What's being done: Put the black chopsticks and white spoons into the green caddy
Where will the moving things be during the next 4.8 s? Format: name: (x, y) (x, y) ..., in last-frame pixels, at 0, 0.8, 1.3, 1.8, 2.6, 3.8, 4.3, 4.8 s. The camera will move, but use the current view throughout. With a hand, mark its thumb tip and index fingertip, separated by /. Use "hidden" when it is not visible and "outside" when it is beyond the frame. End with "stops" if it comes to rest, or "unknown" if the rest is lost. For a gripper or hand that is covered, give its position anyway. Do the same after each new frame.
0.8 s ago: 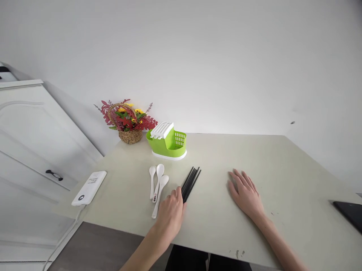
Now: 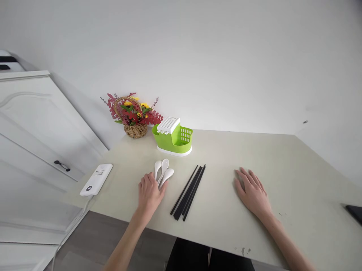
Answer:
green utensil caddy: (173, 139) (173, 139) (173, 139) (173, 139) (173, 139) (176, 137) (202, 139) (229, 143)
large white spoon: (166, 178) (162, 162) (220, 172) (222, 175) (221, 187) (213, 197) stops
white spoon with printed handle: (164, 168) (164, 159) (221, 170) (223, 172) (224, 178) (218, 185) stops
small white spoon: (157, 169) (161, 161) (222, 171) (219, 173) (215, 177) (211, 181) stops
left hand: (164, 180)/(156, 176) (158, 172)/(155, 176) (212, 179)/(207, 183) (215, 183)/(211, 185) (215, 193)/(211, 188) (173, 130)/(171, 124) (212, 135)/(211, 125) (248, 143)/(246, 130)

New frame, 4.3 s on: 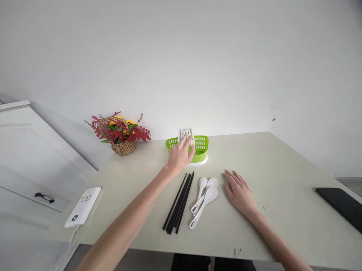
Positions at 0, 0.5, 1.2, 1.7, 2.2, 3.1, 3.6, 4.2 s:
green utensil caddy: (189, 149) (213, 149) stops
pair of black chopsticks: (175, 201) (175, 201) (175, 201) (174, 196) (174, 194) (173, 169) (159, 166) (166, 165)
left hand: (194, 146)/(193, 136) (224, 149)/(222, 137) (173, 214)/(171, 207) (173, 213)/(172, 207) (169, 208)/(169, 203) (167, 179)/(168, 181) (165, 173)/(164, 172) (170, 173)/(169, 171)

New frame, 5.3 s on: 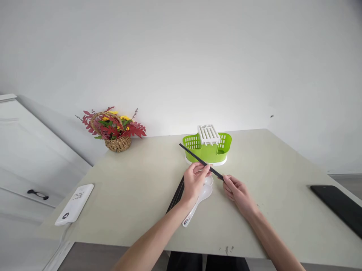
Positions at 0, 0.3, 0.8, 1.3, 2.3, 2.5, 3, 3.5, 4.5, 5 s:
pair of black chopsticks: (202, 162) (200, 164) (182, 141) (191, 127) (195, 132) stops
pair of black chopsticks: (175, 197) (175, 197) (175, 197) (175, 197) (175, 197) (175, 197) (172, 199) (170, 189) (163, 169) (170, 161)
left hand: (211, 165)/(208, 166) (196, 156)/(195, 158) (176, 134)/(174, 136) (194, 121)/(191, 124) (175, 160)/(174, 162) (173, 186)/(173, 187) (170, 201)/(169, 199) (164, 195)/(164, 197) (156, 178)/(158, 180) (175, 170)/(174, 169)
right hand: (224, 176)/(224, 185) (224, 177)/(226, 187) (224, 175)/(219, 175) (220, 174)/(215, 175) (218, 176)/(215, 178) (217, 178)/(214, 179) (216, 183)/(214, 181) stops

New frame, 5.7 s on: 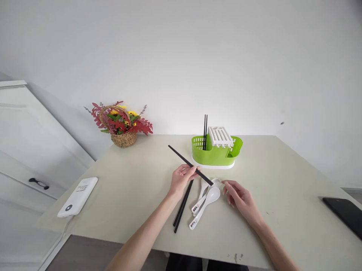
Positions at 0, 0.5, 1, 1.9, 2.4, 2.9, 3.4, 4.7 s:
pair of black chopsticks: (191, 166) (201, 165) (202, 166) (194, 124) (202, 129) stops
pair of black chopsticks: (183, 204) (183, 204) (183, 204) (183, 204) (183, 204) (183, 204) (179, 197) (203, 165)
left hand: (195, 167)/(191, 169) (210, 170)/(206, 172) (201, 163)/(201, 165) (196, 119)/(193, 122) (204, 131)/(200, 131) (194, 187)/(190, 184) (182, 190)/(183, 194) (204, 165)/(203, 165)
right hand: (227, 184)/(221, 184) (223, 184)/(220, 187) (223, 184)/(223, 192) (225, 182)/(219, 183) (225, 182)/(219, 184) (223, 185)/(220, 187) (224, 186)/(222, 189) (226, 179)/(221, 183)

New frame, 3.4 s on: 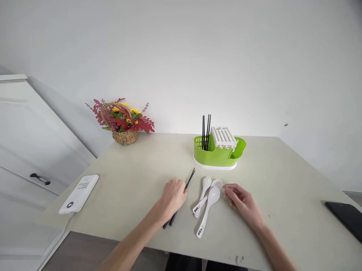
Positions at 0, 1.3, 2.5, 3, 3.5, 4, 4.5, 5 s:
pair of black chopsticks: (181, 197) (206, 165) (204, 168) (187, 114) (200, 130) stops
large white spoon: (209, 208) (209, 208) (209, 208) (209, 208) (209, 208) (209, 208) (209, 208) (207, 225)
left hand: (184, 190)/(185, 195) (207, 166)/(205, 166) (198, 163)/(199, 164) (186, 111)/(181, 111) (202, 128)/(198, 129) (184, 141)/(185, 144) (219, 203)/(212, 191) (217, 200)/(216, 196)
right hand: (226, 188)/(223, 190) (229, 181)/(223, 185) (229, 182)/(225, 189) (229, 182)/(223, 184) (228, 181)/(222, 184) (230, 181)/(224, 185) (231, 183)/(227, 187) (231, 184)/(226, 187)

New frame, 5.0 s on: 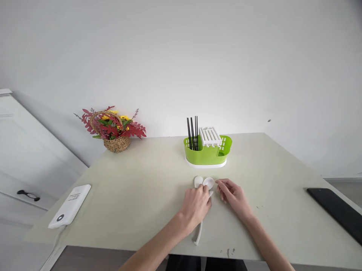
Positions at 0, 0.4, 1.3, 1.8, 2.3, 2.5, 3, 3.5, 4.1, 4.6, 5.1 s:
large white spoon: (200, 224) (210, 200) (186, 137) (184, 137) (187, 145) (192, 147) (194, 148) (186, 143) (183, 139) (183, 140) (184, 142)
left hand: (208, 198)/(208, 195) (219, 182)/(212, 188) (183, 139)/(187, 137) (178, 139)/(185, 136) (174, 147)/(173, 146) (193, 149)/(192, 143) (198, 149)/(196, 149) (185, 144)/(190, 143) (184, 140)/(187, 137) (184, 141)/(186, 136) (172, 155)/(169, 149)
right hand: (219, 182)/(216, 185) (219, 181)/(215, 185) (219, 178)/(215, 184) (217, 178)/(213, 183) (217, 181)/(213, 185) (216, 182)/(213, 185) (217, 183)/(213, 186) (217, 182)/(212, 186) (217, 183)/(212, 185) (216, 183)/(213, 187) (212, 180)/(213, 178)

